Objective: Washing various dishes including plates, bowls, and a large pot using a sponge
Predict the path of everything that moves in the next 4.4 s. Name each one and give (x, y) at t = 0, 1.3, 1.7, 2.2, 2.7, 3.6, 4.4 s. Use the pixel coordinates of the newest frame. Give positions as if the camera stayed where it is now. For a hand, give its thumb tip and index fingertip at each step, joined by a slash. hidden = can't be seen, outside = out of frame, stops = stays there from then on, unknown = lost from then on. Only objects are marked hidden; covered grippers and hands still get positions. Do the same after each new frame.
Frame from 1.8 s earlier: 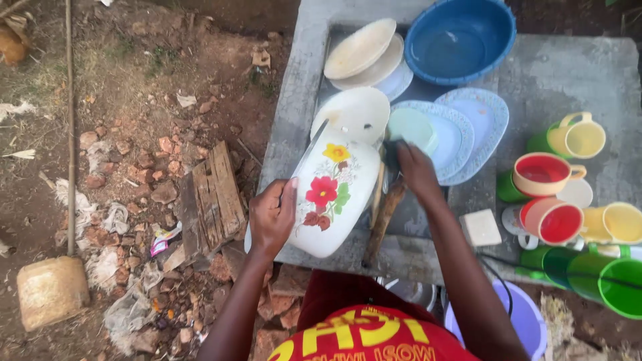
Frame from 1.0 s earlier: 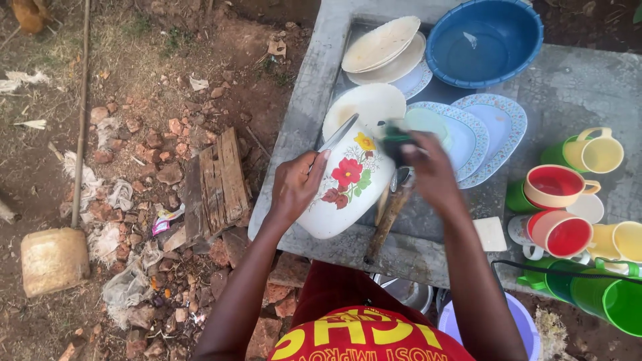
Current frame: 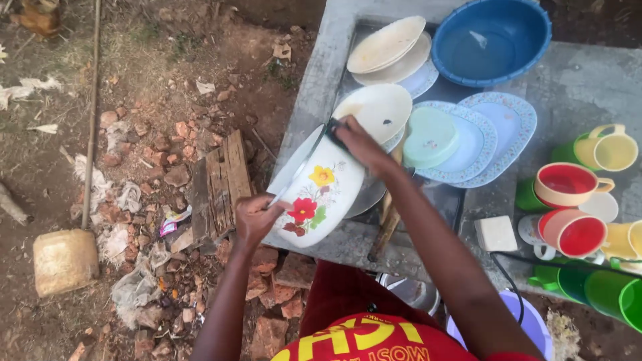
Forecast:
white enamel pot with flower pattern: (314, 191) (286, 192) (282, 183) (266, 170) (290, 175) (352, 111) (361, 91)
dark green scouring sponge: (336, 132) (308, 144) (276, 216) (278, 173) (323, 128) (416, 197) (396, 88)
left hand: (289, 203)/(282, 211) (243, 187)/(242, 218) (239, 184)/(251, 198) (224, 162)/(226, 149) (253, 160)/(256, 148) (333, 80)/(326, 79) (329, 76)/(349, 72)
right hand: (329, 131)/(334, 132) (304, 154)/(306, 142) (277, 226)/(274, 203) (289, 177)/(294, 144) (340, 139)/(338, 122) (413, 205)/(427, 190) (368, 115)/(363, 90)

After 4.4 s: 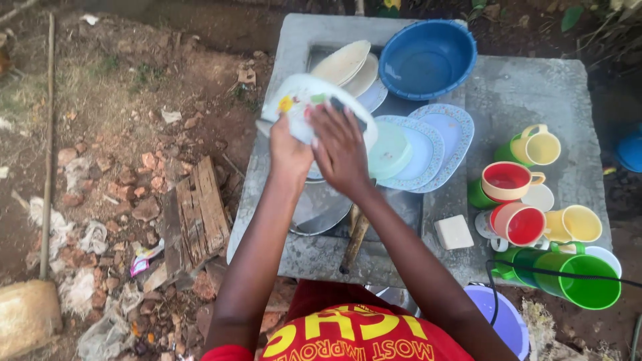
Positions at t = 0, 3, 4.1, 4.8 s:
white enamel pot with flower pattern: (319, 112) (496, 129) stops
left hand: (283, 102)/(303, 97) (227, 244)/(234, 227) (300, 256)/(318, 228) (281, 252)/(292, 238)
right hand: (320, 137)/(313, 115) (396, 206)/(400, 163) (492, 300)/(507, 302) outside

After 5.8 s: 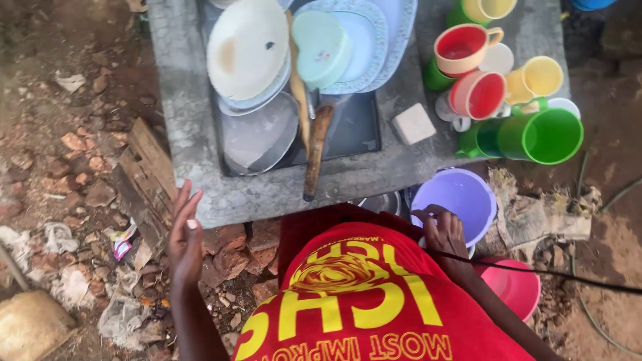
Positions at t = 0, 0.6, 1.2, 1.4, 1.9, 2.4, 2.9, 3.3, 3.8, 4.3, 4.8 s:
dark green scouring sponge: hidden hidden hidden hidden hidden hidden hidden (358, 131) (348, 130) (336, 129) (346, 110)
white soap bar: (413, 124) (413, 124) (413, 124) (413, 124) (402, 118) (398, 132) (399, 137) (400, 138) (343, 108) (346, 107) (380, 91)
left hand: (194, 221)/(199, 193) (187, 232)/(190, 207) (191, 232)/(194, 208) (216, 212)/(217, 196) (312, 173)/(318, 165) (350, 141)/(347, 135) (352, 151)/(343, 147) (354, 139)/(351, 120) (326, 101)/(331, 106) (331, 107)/(341, 107) (335, 101)/(299, 91)
right hand: (412, 239)/(418, 217) (416, 256)/(409, 245) (473, 229)/(461, 196) (448, 152)/(447, 132) (388, 125)/(403, 94) (379, 140)/(392, 115) (382, 141)/(398, 117) (383, 138)/(400, 115) (336, 104)/(343, 74) (330, 107)/(341, 80) (351, 110)/(363, 87)

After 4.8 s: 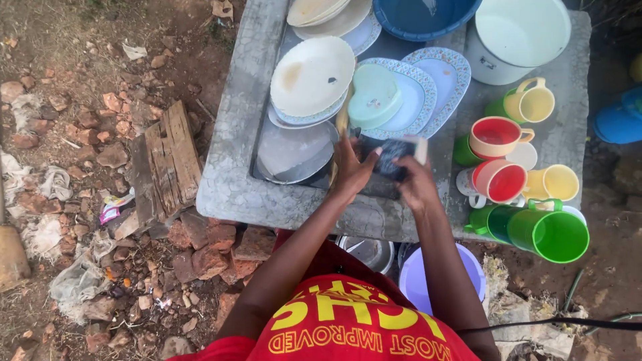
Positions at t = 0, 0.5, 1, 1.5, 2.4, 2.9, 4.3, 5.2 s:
dark green scouring sponge: (386, 157) (366, 163) (378, 156) (376, 178) (376, 178) (362, 140) (315, 162) (328, 153)
white soap bar: (418, 151) (377, 153) (375, 168) (431, 173) (436, 184) stops
shallow aluminium pan: (296, 151) (296, 151) (296, 151) (296, 151) (300, 152) (261, 156) (337, 150) (312, 128)
left hand: (380, 146)/(349, 128) (369, 149)/(380, 151) (368, 159)/(379, 160) (371, 170)/(372, 170) (297, 172)/(292, 181) (243, 186)/(218, 164) (290, 142)/(282, 128) (267, 128)/(261, 121)
right hand: (390, 158)/(405, 143) (367, 149)/(384, 134) (353, 173)/(369, 146) (408, 173)/(427, 157) (378, 169)/(391, 165) (375, 126)/(375, 121) (317, 179)/(315, 153) (331, 156)/(330, 148)

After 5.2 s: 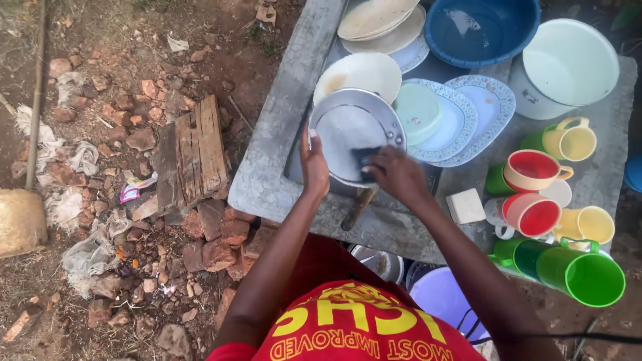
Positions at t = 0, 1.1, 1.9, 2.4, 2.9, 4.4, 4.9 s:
dark green scouring sponge: (366, 162) (375, 156) (374, 127) (339, 175) (369, 162) (377, 138) (359, 138)
shallow aluminium pan: (356, 136) (368, 150) (377, 157) (376, 157) (351, 135) (358, 155) (368, 177)
left hand: (317, 131)/(309, 123) (328, 143)/(322, 127) (329, 144)/(322, 134) (326, 141)/(325, 131) (306, 127)/(303, 114) (317, 152)/(309, 135) (338, 165)/(328, 141)
right hand: (369, 166)/(369, 157) (377, 163)/(371, 162) (374, 142)/(368, 138) (342, 172)/(338, 169) (374, 165)/(368, 162) (375, 147)/(378, 138) (369, 145)/(370, 137)

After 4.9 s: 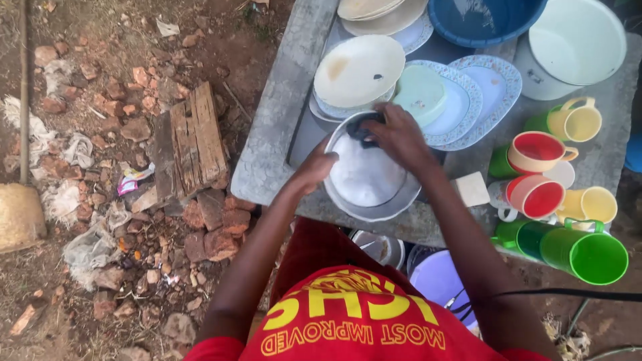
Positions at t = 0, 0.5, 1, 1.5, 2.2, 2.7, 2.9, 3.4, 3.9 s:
dark green scouring sponge: (363, 128) (355, 150) (370, 129) (375, 130) (353, 138) (337, 134) (350, 114) (333, 150) (364, 162)
shallow aluminium pan: (372, 167) (383, 159) (381, 156) (377, 157) (371, 150) (371, 149) (363, 142) (350, 122) (344, 130)
left hand: (342, 156)/(331, 132) (344, 178)/(331, 142) (344, 172)/(333, 131) (342, 170)/(330, 132) (338, 165)/(325, 130) (334, 165)/(319, 128) (327, 157)/(312, 116) (303, 117)/(296, 111) (313, 134)/(298, 120)
right hand: (373, 135)/(375, 127) (358, 146)/(359, 135) (366, 148)/(362, 139) (372, 139)/(372, 131) (359, 150)/(357, 142) (354, 143)/(348, 127) (364, 134)/(350, 118) (345, 170)/(333, 147) (380, 172)/(362, 165)

